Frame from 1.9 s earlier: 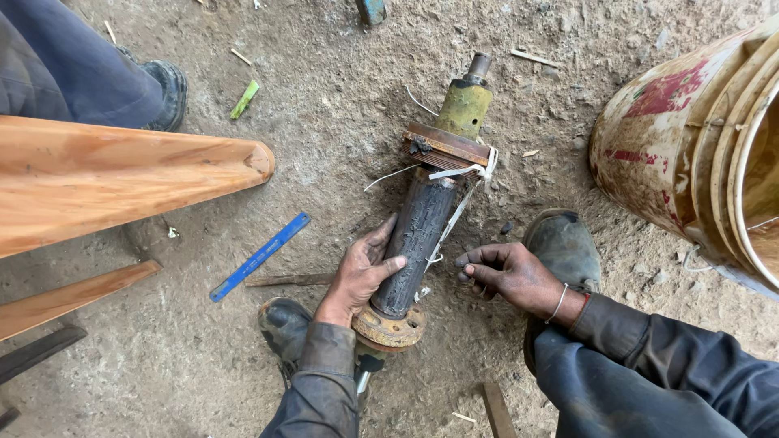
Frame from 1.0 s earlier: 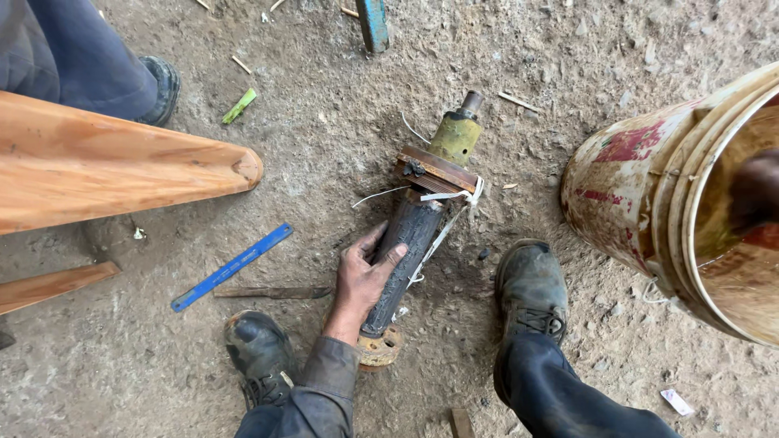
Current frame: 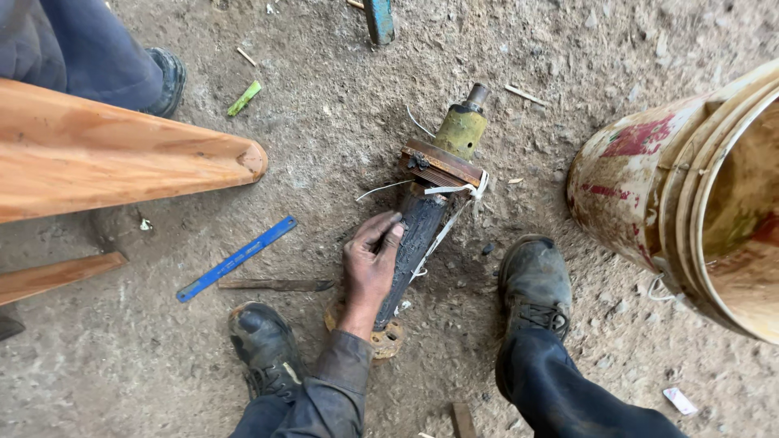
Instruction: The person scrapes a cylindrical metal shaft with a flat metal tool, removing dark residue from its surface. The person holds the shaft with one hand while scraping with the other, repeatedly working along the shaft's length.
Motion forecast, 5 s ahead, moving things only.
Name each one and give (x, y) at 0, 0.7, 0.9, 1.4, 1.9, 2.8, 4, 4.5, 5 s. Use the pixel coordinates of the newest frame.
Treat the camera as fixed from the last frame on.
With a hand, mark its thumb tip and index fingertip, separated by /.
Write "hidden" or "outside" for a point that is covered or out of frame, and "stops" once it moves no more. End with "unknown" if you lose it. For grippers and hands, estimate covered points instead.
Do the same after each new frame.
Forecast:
small dark lump of putty: hidden (445, 221) (476, 237) (485, 287) (481, 283) stops
left hand: (401, 228)/(398, 217) (416, 240)/(413, 231) (414, 238)/(412, 234) (419, 223)/(389, 201) (406, 227)/(393, 210) (403, 221)/(391, 212) (407, 229)/(389, 214) (400, 228)/(387, 207) (413, 217)/(392, 215)
right hand: (675, 198)/(673, 180) (469, 227)/(449, 217) (494, 248)/(475, 239) (499, 296)/(484, 287) (491, 288)/(476, 280) (488, 287)/(472, 280) (490, 288)/(472, 281) (481, 284)/(471, 277) (477, 284)/(468, 278)

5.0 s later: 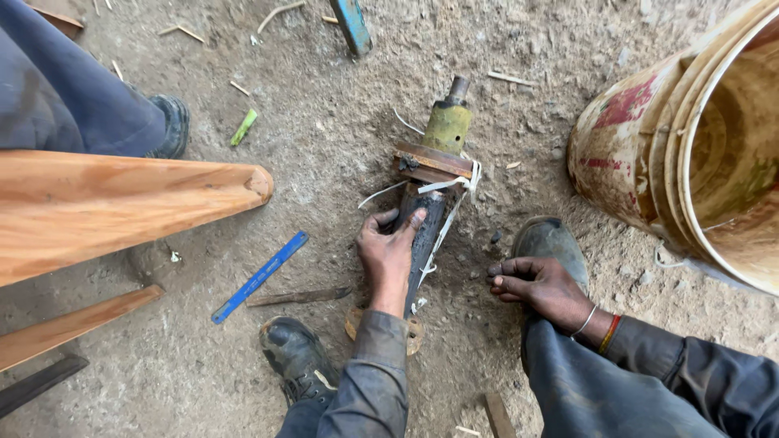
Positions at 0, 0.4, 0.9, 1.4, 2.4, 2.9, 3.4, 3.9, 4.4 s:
left hand: (419, 216)/(399, 216) (419, 242)/(410, 235) (418, 217)/(396, 220) (409, 205)/(395, 211) (419, 227)/(400, 210) (420, 224)/(394, 217) (411, 244)/(379, 219) (402, 276)/(369, 246) (393, 306)/(351, 272)

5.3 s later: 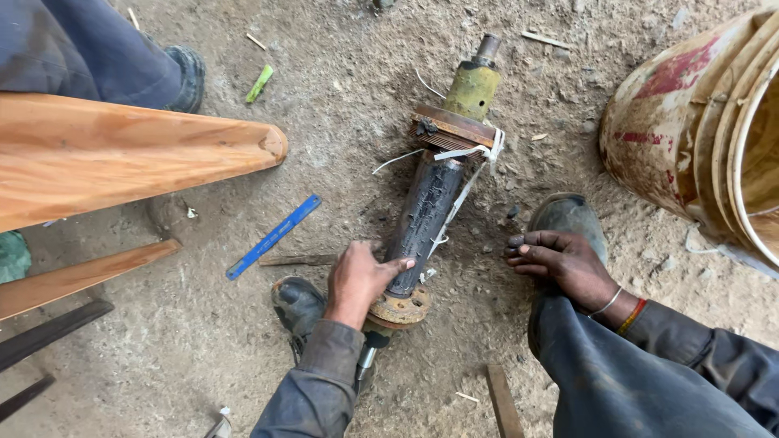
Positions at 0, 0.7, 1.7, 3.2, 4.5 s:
left hand: (411, 266)/(374, 257) (389, 300)/(356, 262) (396, 290)/(357, 237) (422, 251)/(398, 234) (441, 216)/(416, 190)

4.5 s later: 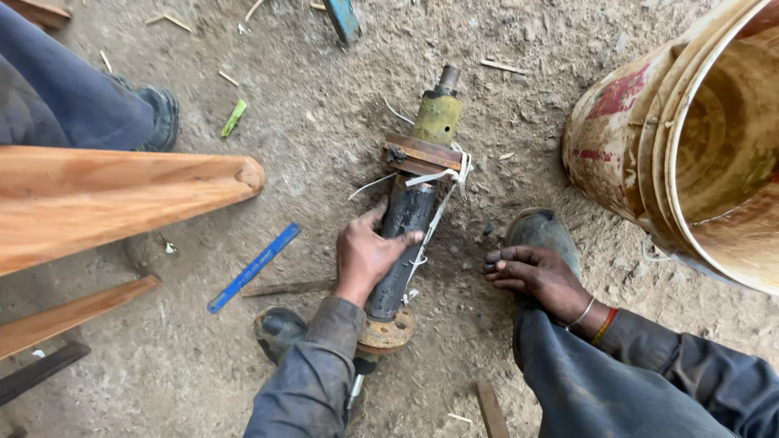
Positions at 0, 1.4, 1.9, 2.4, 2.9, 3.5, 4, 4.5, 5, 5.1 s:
left hand: (421, 237)/(395, 212) (412, 219)/(389, 217) (397, 196)/(387, 205) (405, 236)/(386, 228) (412, 208)/(391, 218) (388, 254)/(375, 234) (412, 223)/(378, 230) (422, 238)/(372, 222) (400, 246)/(389, 221) (396, 251)/(385, 220)

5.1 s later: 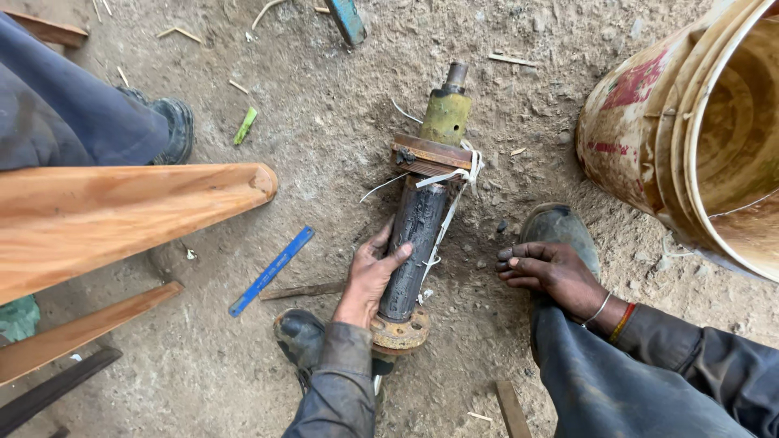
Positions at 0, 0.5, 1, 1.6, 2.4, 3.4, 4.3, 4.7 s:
flat metal scraper blade: (308, 290) (308, 290) (308, 290) (322, 290) (307, 271) (431, 304) (433, 278) (432, 266)
left hand: (410, 250)/(398, 220) (414, 247)/(399, 231) (405, 284)/(385, 245) (325, 288)/(321, 267) (374, 214)/(329, 205) (433, 299)/(414, 259) (439, 263)/(415, 268) (445, 254)/(415, 254)
right hand: (510, 253)/(497, 251) (511, 254)/(499, 251) (512, 254)/(502, 252) (529, 237)/(526, 251) (443, 272)/(410, 211) (473, 303)/(487, 296) (473, 273)/(482, 275) (474, 264)/(485, 267)

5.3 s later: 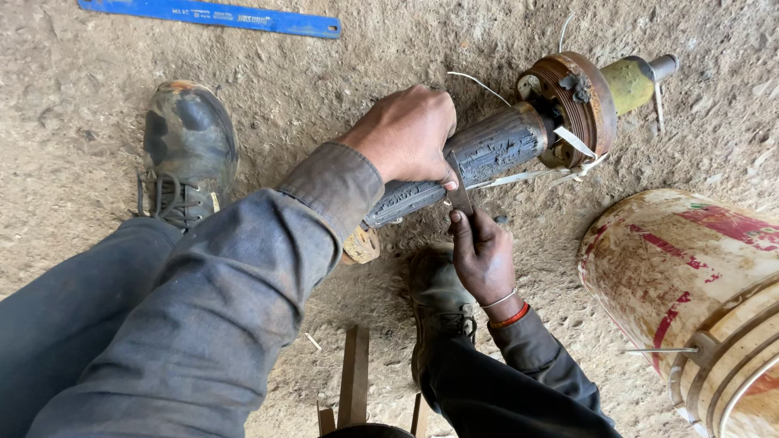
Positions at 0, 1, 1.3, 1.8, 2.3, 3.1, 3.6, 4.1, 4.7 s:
flat metal scraper blade: (459, 192) (505, 175) (525, 163) (529, 165) (475, 212) (412, 277) (410, 261) stops
left hand: (449, 188)/(420, 160) (496, 164)/(474, 123) (509, 141)/(499, 99) (510, 151)/(498, 116) (445, 166)/(455, 146) (393, 159)/(395, 144) (384, 178)/(376, 161) (357, 203)/(360, 191) (433, 168)/(434, 155)
right hand: (455, 214)/(453, 221) (498, 197)/(492, 208) (517, 187)/(511, 202) (519, 189)/(513, 204) (485, 234)/(504, 205) (431, 298)/(441, 268) (424, 280)/(427, 258) stops

